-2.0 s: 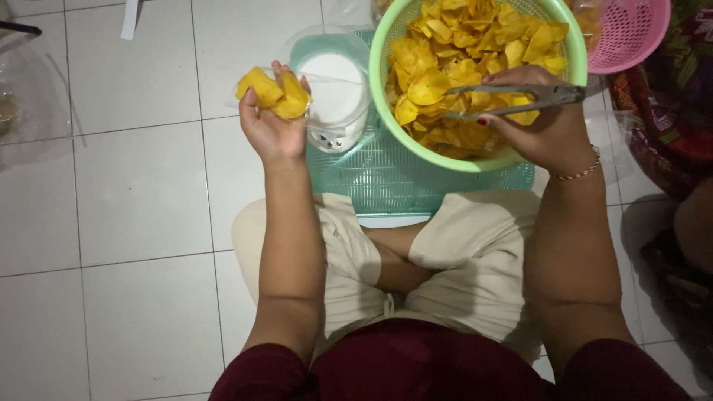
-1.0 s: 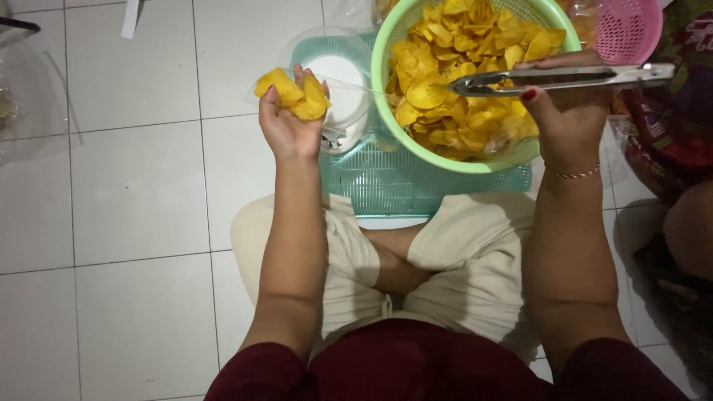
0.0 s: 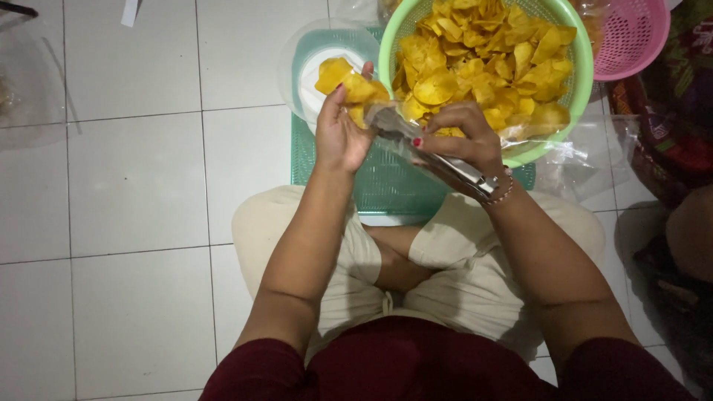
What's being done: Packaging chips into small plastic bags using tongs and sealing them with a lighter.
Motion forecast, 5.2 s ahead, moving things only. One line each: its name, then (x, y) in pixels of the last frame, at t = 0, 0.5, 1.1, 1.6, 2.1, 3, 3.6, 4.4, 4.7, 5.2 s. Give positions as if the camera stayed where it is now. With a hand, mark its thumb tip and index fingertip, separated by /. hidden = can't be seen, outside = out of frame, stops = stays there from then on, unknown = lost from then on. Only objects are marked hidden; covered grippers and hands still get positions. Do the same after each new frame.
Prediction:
metal tongs: (435, 151) (500, 127) (552, 91) (548, 56) (515, 68) (464, 105) (454, 106) (448, 110) (479, 95) (508, 80)
small clear bag of chips: (351, 89) (303, 86) (317, 88) (317, 90) (317, 91) (317, 94) (317, 93) (319, 94) (320, 95) (323, 98)
left hand: (339, 91)/(360, 70) (304, 82)/(300, 65) (288, 83)/(302, 62) (289, 83)/(303, 64) (291, 85)/(302, 67) (292, 87)/(300, 71) (293, 86)/(305, 70) (295, 87)/(306, 69) (296, 89)/(307, 70) (300, 92)/(311, 74)
right hand: (408, 158)/(418, 146) (459, 147)/(494, 106) (516, 111)/(545, 74) (508, 74)/(556, 31) (482, 78)/(498, 59) (438, 122)/(451, 91) (433, 125)/(440, 92) (424, 131)/(431, 99) (450, 97)/(465, 80) (476, 90)/(496, 67)

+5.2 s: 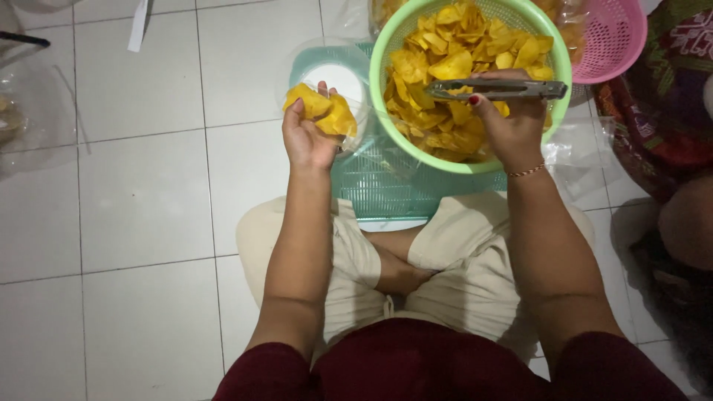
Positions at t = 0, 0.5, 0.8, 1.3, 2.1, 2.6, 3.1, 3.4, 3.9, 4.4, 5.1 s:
metal tongs: (497, 89) (504, 85) (511, 83) (507, 83) (520, 81) (501, 88) (512, 83) (490, 92) (511, 86) (540, 82) (519, 89)
small clear bag of chips: (322, 110) (323, 111) (322, 112) (322, 113) (321, 114) (322, 114) (322, 115) (323, 115) (323, 116) (303, 102) (291, 100)
large yellow chip: hidden hidden hidden hidden hidden hidden hidden hidden (434, 88) (430, 58) (415, 65)
left hand: (299, 105)/(309, 88) (300, 102)/(311, 92) (299, 103)/(309, 92) (299, 105)/(311, 93) (299, 105)/(310, 95) (300, 105)/(310, 94) (300, 104)/(311, 94) (301, 106)/(311, 95) (302, 106)/(312, 95) (274, 105)/(286, 86) (262, 106)/(275, 80)
right hand: (467, 99)/(485, 78) (475, 92)/(488, 77) (483, 90)/(495, 74) (479, 90)/(492, 75) (499, 83)/(512, 69) (470, 94)/(484, 80) (485, 88)/(498, 74) (462, 100)/(477, 81) (483, 93)/(496, 76) (545, 86)/(545, 66) (517, 95)/(523, 75)

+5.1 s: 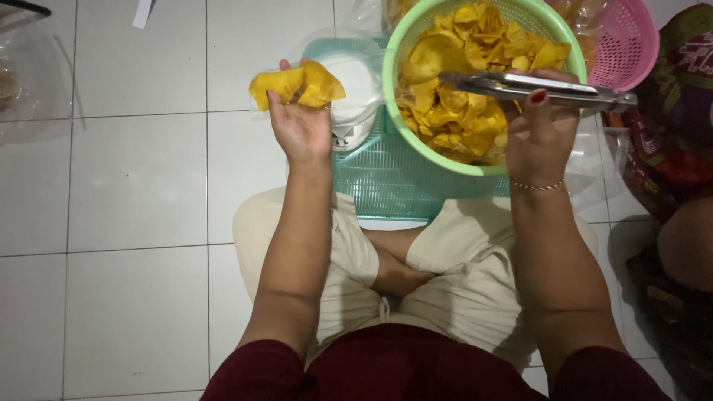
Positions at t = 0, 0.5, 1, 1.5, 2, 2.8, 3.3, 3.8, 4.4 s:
metal tongs: (537, 90) (457, 116) (447, 122) (525, 97) (483, 152) (443, 161) (492, 138) (402, 184) (401, 149)
small clear bag of chips: (299, 87) (342, 92) (355, 101) (319, 97) (348, 106) (341, 101) stops
large yellow chip: (432, 59) (382, 106) (396, 110) (346, 102) hidden hidden hidden hidden hidden
left hand: (269, 91)/(283, 66) (314, 91)/(330, 60) (366, 96)/(356, 76) (313, 91)/(305, 78) (322, 83)/(296, 94) (297, 90)/(273, 60) (271, 118)/(262, 100) (310, 113)/(285, 100) (306, 109)/(291, 107)
right hand: (535, 96)/(541, 76) (457, 121)/(454, 105) (437, 128)/(438, 117) (501, 118)/(529, 66) (446, 166)/(464, 139) (413, 178)/(426, 143) (463, 163)/(486, 114) (381, 206)/(389, 163) (383, 153)/(382, 140)

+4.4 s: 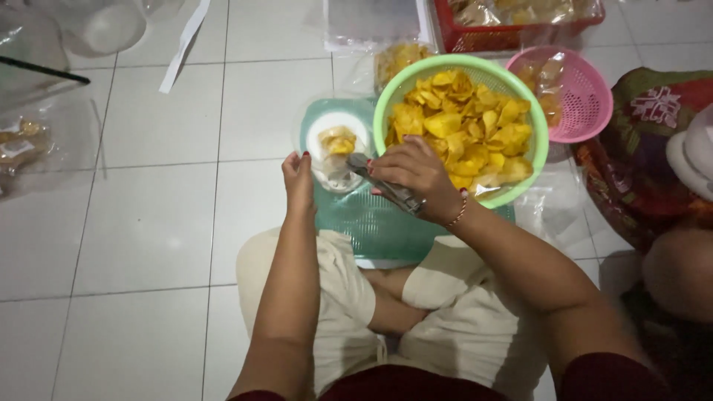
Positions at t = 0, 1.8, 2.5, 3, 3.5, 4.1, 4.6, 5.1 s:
metal tongs: (384, 183) hidden hidden (621, 132) (592, 165) (544, 152) (539, 220) (521, 223)
small clear bag of chips: (338, 145) hidden hidden (544, 111) stops
left hand: (306, 155)/(293, 153) (294, 144)/(289, 151) (290, 138)/(282, 147) (287, 150)/(289, 151) (294, 150)/(289, 149) (306, 157)/(287, 152) (299, 152)/(279, 154) (264, 155)/(261, 152)

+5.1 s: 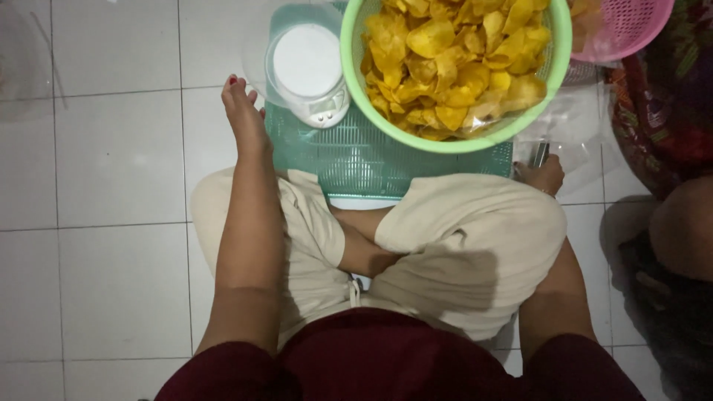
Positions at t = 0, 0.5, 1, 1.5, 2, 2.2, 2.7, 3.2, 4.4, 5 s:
metal tongs: (537, 158) (590, 158) (706, 179) (618, 208) (615, 190) (601, 176) (524, 165) (663, 135) (406, 68) (409, 74)
empty clear plastic bag: hidden (555, 143) (627, 141) (619, 155) (609, 152) (596, 150) (524, 181) (413, 90) (266, 24) (311, 53)
left hand: (233, 81)/(232, 77) (222, 94)/(207, 67) (519, 207)/(541, 190) (616, 178)/(646, 149) (593, 166)/(612, 130) (596, 165)/(615, 141) (536, 206)/(571, 183) (410, 112)/(416, 21) (309, 72)/(332, 47) (360, 92)/(357, 106)
right hand: (517, 166)/(541, 162) (577, 156)/(588, 150) (667, 165)/(702, 159) (581, 209)/(601, 198) (576, 193)/(605, 172) (585, 173)/(602, 164) (526, 178)/(533, 162) (637, 123)/(650, 105) (382, 103)/(382, 86) (388, 106)/(389, 91)

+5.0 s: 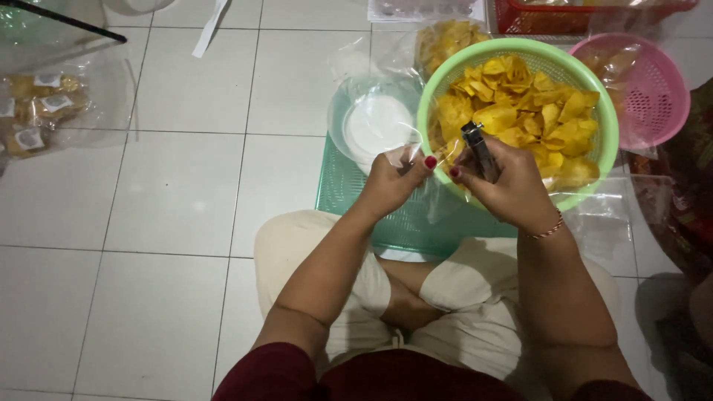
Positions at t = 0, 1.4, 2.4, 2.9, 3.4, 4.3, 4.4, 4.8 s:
metal tongs: (479, 153) (465, 167) (462, 167) (457, 163) (470, 163) (489, 167) (486, 167) (506, 141)
empty clear plastic bag: (396, 128) (400, 141) (396, 148) (397, 152) (410, 159) (406, 172) (392, 174) (381, 172)
left hand: (434, 163)/(427, 173) (450, 206)/(433, 168) (435, 169)/(430, 170) (442, 182)/(435, 182) (456, 194)/(441, 199) (400, 162)/(376, 108) (381, 159)/(358, 107) (396, 173)/(387, 125)
right hand: (457, 176)/(460, 164) (453, 169)/(453, 159) (450, 168)/(448, 157) (448, 166)/(455, 148) (458, 159)/(459, 150) (455, 169)/(461, 144) (455, 169)/(460, 146) (467, 148)/(493, 142)

